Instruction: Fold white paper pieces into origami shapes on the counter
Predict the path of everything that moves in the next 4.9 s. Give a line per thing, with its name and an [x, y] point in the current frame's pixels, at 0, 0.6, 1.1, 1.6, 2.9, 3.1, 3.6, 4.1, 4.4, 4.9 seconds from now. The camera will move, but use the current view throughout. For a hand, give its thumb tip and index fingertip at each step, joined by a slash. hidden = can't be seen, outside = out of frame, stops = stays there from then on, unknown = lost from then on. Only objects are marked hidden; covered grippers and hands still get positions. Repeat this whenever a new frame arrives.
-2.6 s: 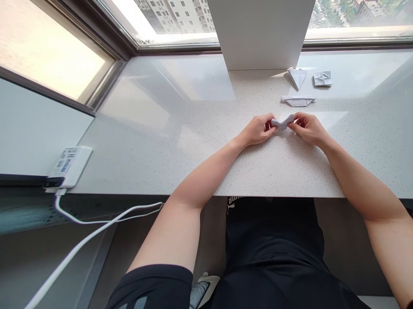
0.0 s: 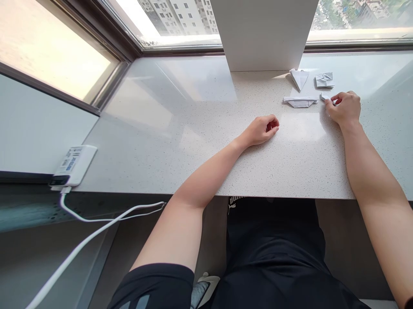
left hand: [275, 129]/[277, 130] [275, 129]/[277, 130] [275, 129]/[277, 130] [284, 126]/[280, 119] [286, 138]/[284, 122] [285, 137]/[285, 122] [285, 137]/[285, 121] [288, 134]/[286, 119] [289, 132]/[289, 117] [289, 131]/[291, 116]
right hand: [321, 100]/[328, 102] [321, 96]/[329, 98] [328, 86]/[330, 93] [278, 133]/[278, 130] [277, 139]/[272, 134] [277, 139]/[272, 134] [277, 140]/[271, 134] [330, 98]/[339, 86] [328, 91]/[343, 82] [315, 83]/[319, 73]

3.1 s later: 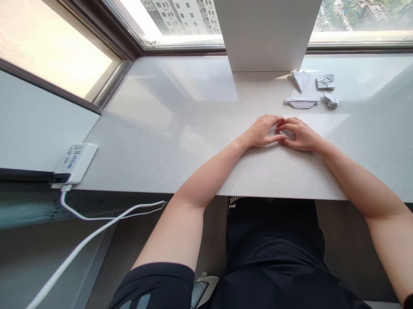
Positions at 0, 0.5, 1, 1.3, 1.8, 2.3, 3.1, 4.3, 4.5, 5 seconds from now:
pile of white origami pieces: [308, 91] [308, 91] [308, 91] [308, 88] [304, 91] [297, 95] [283, 133] [280, 140] stops
left hand: [286, 138]/[286, 123] [286, 138]/[286, 122] [289, 134]/[287, 119] [290, 133]/[290, 118] [290, 132]/[292, 117] [288, 130]/[289, 115] [286, 124]/[280, 104] [287, 132]/[281, 111] [283, 134]/[279, 111] [278, 148]/[280, 108]
right hand: [278, 140]/[273, 135] [278, 140]/[272, 135] [331, 100]/[340, 87] [329, 93]/[344, 84] [316, 84]/[320, 74] [301, 94]/[300, 83] [289, 121]/[280, 104] [290, 115]/[280, 107] [306, 105]/[301, 101] [281, 134]/[282, 115]

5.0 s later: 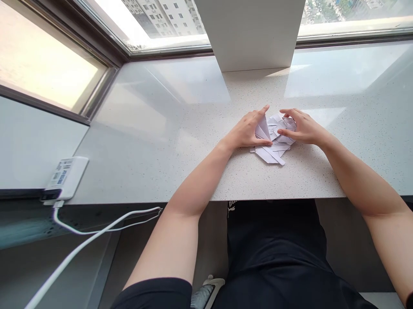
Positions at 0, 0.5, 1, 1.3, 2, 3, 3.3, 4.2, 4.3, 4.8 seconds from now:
pile of white origami pieces: [274, 139] [274, 138] [273, 139] [272, 140] [272, 134] [275, 138] [275, 132] [270, 124] stops
left hand: [274, 147]/[272, 106] [274, 129]/[265, 98] [261, 120]/[256, 121] [267, 122]/[259, 118] [256, 100]/[252, 102] [274, 161]/[283, 122] [273, 142]/[278, 115] [261, 103]/[257, 104] [266, 107]/[260, 99] [268, 116]/[255, 97]
right hand: [276, 133]/[275, 113] [278, 128]/[279, 105] [287, 110]/[291, 96] [302, 98]/[302, 83] [277, 122]/[279, 106] [276, 155]/[263, 127] [275, 151]/[264, 123] [277, 132]/[276, 100] [280, 124]/[278, 97] [274, 133]/[280, 105]

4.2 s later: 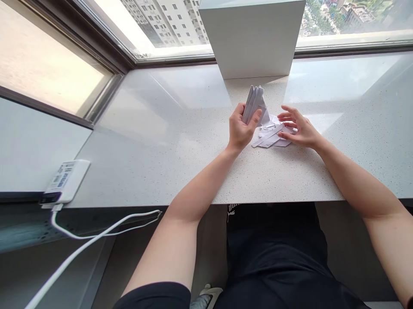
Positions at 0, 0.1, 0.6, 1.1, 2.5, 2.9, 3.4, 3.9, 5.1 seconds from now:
pile of white origami pieces: [270, 129] [271, 127] [272, 130] [278, 130] [278, 132] [273, 130] [275, 136] [275, 136] [243, 118]
left hand: [261, 109]/[257, 109] [266, 113]/[260, 105] [268, 121]/[255, 103] [281, 142]/[273, 115] [274, 124]/[264, 105] [261, 106]/[261, 103] [275, 125]/[261, 101] [287, 157]/[286, 127] [260, 123]/[251, 110]
right hand: [277, 137]/[275, 106] [279, 129]/[277, 103] [274, 138]/[279, 111] [276, 132]/[280, 110] [280, 122]/[288, 99] [274, 131]/[273, 119] [275, 129]/[272, 112] [284, 119]/[276, 108] [292, 109]/[281, 104]

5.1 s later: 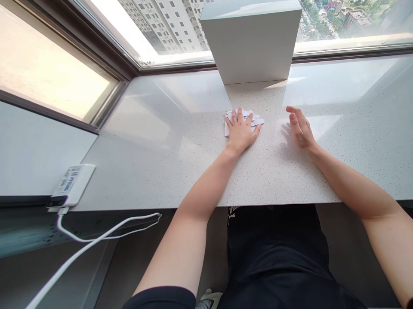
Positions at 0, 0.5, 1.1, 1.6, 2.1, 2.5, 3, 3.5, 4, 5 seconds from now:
pile of white origami pieces: [243, 122] [193, 123] [182, 123] [180, 125] [180, 125] [180, 125] [180, 125] [180, 125] [180, 125] [211, 119]
left hand: [260, 126]/[252, 113] [215, 117]/[200, 111] [205, 116]/[186, 110] [262, 134]/[258, 118] [262, 138]/[259, 122] [262, 138]/[259, 122] [263, 138]/[260, 121] [262, 139]/[260, 122] [196, 98]/[192, 95] [217, 116]/[201, 108]
right hand: [291, 113]/[281, 107] [299, 108]/[292, 105] [293, 120]/[296, 112] [284, 129]/[283, 116] [279, 134]/[278, 120] stops

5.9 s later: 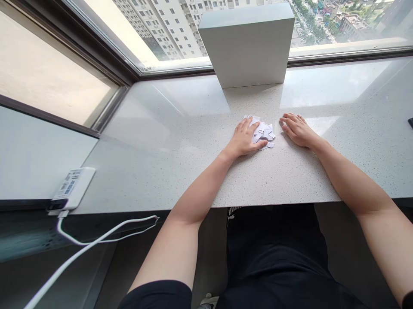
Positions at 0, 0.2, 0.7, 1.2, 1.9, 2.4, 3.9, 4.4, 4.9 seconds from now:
pile of white origami pieces: [261, 133] [269, 139] [277, 150] [273, 155] stops
white paper airplane: hidden hidden hidden [276, 137] [281, 135] [274, 111] [257, 115] stops
white paper airplane: hidden hidden hidden hidden hidden hidden [265, 141] [268, 134] [271, 118]
left hand: [267, 143]/[260, 123] [274, 152]/[270, 129] [281, 157]/[283, 135] [267, 137]/[268, 134] [267, 138]/[268, 135] [272, 141]/[271, 137] [259, 122]/[259, 123] [259, 121]/[259, 122] [262, 122]/[261, 123]
right hand: [281, 125]/[276, 120] [281, 124]/[277, 119] [281, 127]/[276, 121] [277, 126]/[274, 123] [281, 121]/[286, 120] [287, 113]/[293, 116] [274, 144]/[273, 141] [275, 135]/[280, 134] [280, 126]/[284, 125]

